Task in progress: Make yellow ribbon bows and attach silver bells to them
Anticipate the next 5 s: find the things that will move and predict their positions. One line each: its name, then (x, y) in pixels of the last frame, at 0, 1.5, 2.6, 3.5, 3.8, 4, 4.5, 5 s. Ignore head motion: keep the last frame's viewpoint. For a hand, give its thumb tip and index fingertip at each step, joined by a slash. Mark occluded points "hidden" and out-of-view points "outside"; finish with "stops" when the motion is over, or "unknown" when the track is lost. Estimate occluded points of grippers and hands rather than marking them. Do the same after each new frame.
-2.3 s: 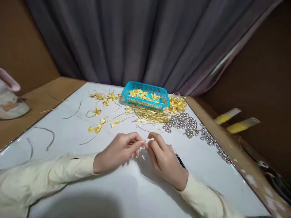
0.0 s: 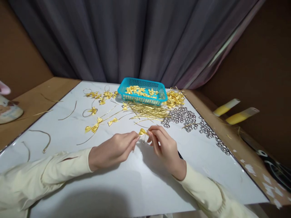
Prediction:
yellow ribbon bow with gold cord and silver bell: (142, 132) (139, 142) (146, 147) (147, 143) (146, 148) (147, 151) (138, 127) (141, 132)
left hand: (136, 140)/(137, 146) (141, 137)/(142, 139) (145, 146)/(146, 145) (146, 150)/(140, 145) (148, 152)/(146, 146) (147, 154)/(143, 153) (138, 129)/(138, 133) (139, 134)/(144, 128)
right hand: (151, 134)/(148, 140) (139, 133)/(138, 139) (153, 123)/(148, 130) (148, 127)/(144, 134) (151, 127)/(143, 133) (151, 126)/(144, 132) (140, 140)/(136, 132) (143, 136)/(140, 141)

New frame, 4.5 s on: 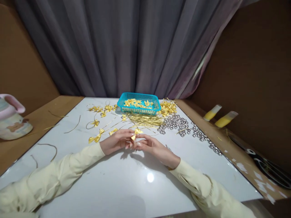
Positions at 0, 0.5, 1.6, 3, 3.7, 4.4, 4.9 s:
yellow ribbon bow with gold cord and silver bell: (136, 134) (138, 138) (139, 142) (135, 150) (138, 141) (137, 146) (137, 146)
left hand: (136, 136)/(136, 139) (137, 139)/(141, 134) (137, 143)/(142, 123) (133, 153)/(144, 133) (134, 145)/(140, 133) (129, 155)/(134, 157) (129, 152)/(133, 157)
right hand: (138, 144)/(134, 139) (141, 141)/(138, 146) (148, 140)/(146, 151) (142, 153)/(135, 154) (146, 137)/(143, 139) (144, 142)/(144, 141) (141, 143)/(141, 140)

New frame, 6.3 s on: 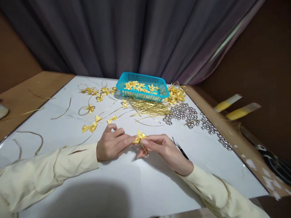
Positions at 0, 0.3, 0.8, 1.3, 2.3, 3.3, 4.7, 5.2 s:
yellow ribbon bow with gold cord and silver bell: (139, 138) (139, 136) (138, 134) (135, 127) (141, 135) (139, 137) (137, 130) (140, 127)
left hand: (131, 140)/(138, 138) (131, 137)/(138, 135) (130, 136)/(137, 135) (129, 128)/(133, 129) (137, 133)/(136, 140) (142, 134)/(139, 143) (137, 122)/(136, 129) (136, 121)/(136, 129)
right hand: (143, 141)/(133, 143) (143, 138)/(135, 141) (145, 138)/(143, 141) (150, 135)/(147, 136) (159, 130)/(158, 124) (148, 142)/(141, 141) (149, 145)/(145, 153) (146, 146)/(147, 148)

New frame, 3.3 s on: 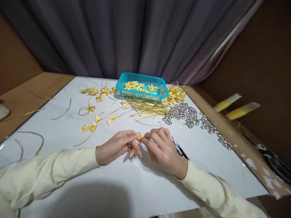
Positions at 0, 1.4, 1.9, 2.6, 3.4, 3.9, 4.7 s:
yellow ribbon bow with gold cord and silver bell: (139, 137) (137, 129) (139, 126) (142, 132) (144, 131) (145, 132) (146, 134)
left hand: (141, 133)/(138, 143) (136, 122)/(135, 129) (135, 121)/(135, 128) (139, 126)/(140, 134) (139, 126)/(140, 137) (140, 127)/(143, 136) (141, 129)/(143, 139)
right hand: (148, 142)/(140, 141) (148, 144)/(144, 153) (145, 146)/(146, 147) (142, 141)/(145, 132) (145, 136)/(140, 135) (150, 134)/(155, 135) (146, 135)/(143, 134)

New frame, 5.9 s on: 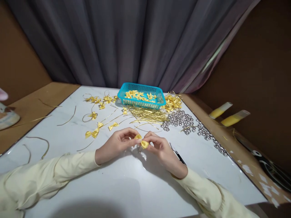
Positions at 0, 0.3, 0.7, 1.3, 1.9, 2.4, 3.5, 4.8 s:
yellow ribbon bow with gold cord and silver bell: (142, 142) (141, 148) (141, 150) (140, 144) (139, 144) (139, 143) (142, 153) (143, 154)
left hand: (141, 140)/(140, 138) (137, 146)/(139, 148) (137, 148)/(141, 151) (139, 141)/(139, 142) (137, 142)/(136, 141) (137, 141)/(136, 142) (142, 150)/(140, 156) (141, 152)/(143, 155)
right hand: (142, 143)/(139, 147) (147, 146)/(140, 149) (150, 147)/(141, 150) (142, 145)/(141, 147) (143, 143)/(142, 144) (145, 147)/(142, 138) (148, 149)/(144, 155) (141, 145)/(139, 146)

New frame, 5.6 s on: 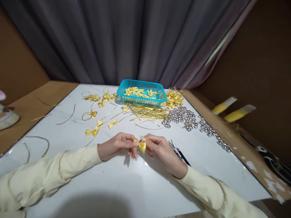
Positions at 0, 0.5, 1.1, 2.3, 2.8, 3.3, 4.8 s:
yellow ribbon bow with gold cord and silver bell: (141, 146) (141, 148) (140, 150) (136, 152) (138, 152) (138, 153) (138, 158)
left hand: (139, 144)/(138, 149) (140, 145)/(139, 151) (137, 147)/(136, 152) (137, 147)/(133, 151) (137, 148)/(134, 152) (138, 149)/(135, 153) (141, 154)/(135, 160)
right hand: (142, 138)/(145, 149) (143, 140)/(137, 144) (146, 147)/(142, 146) (141, 155)/(143, 156) (140, 152)/(138, 148) (140, 150)/(139, 152) (141, 163)/(146, 167)

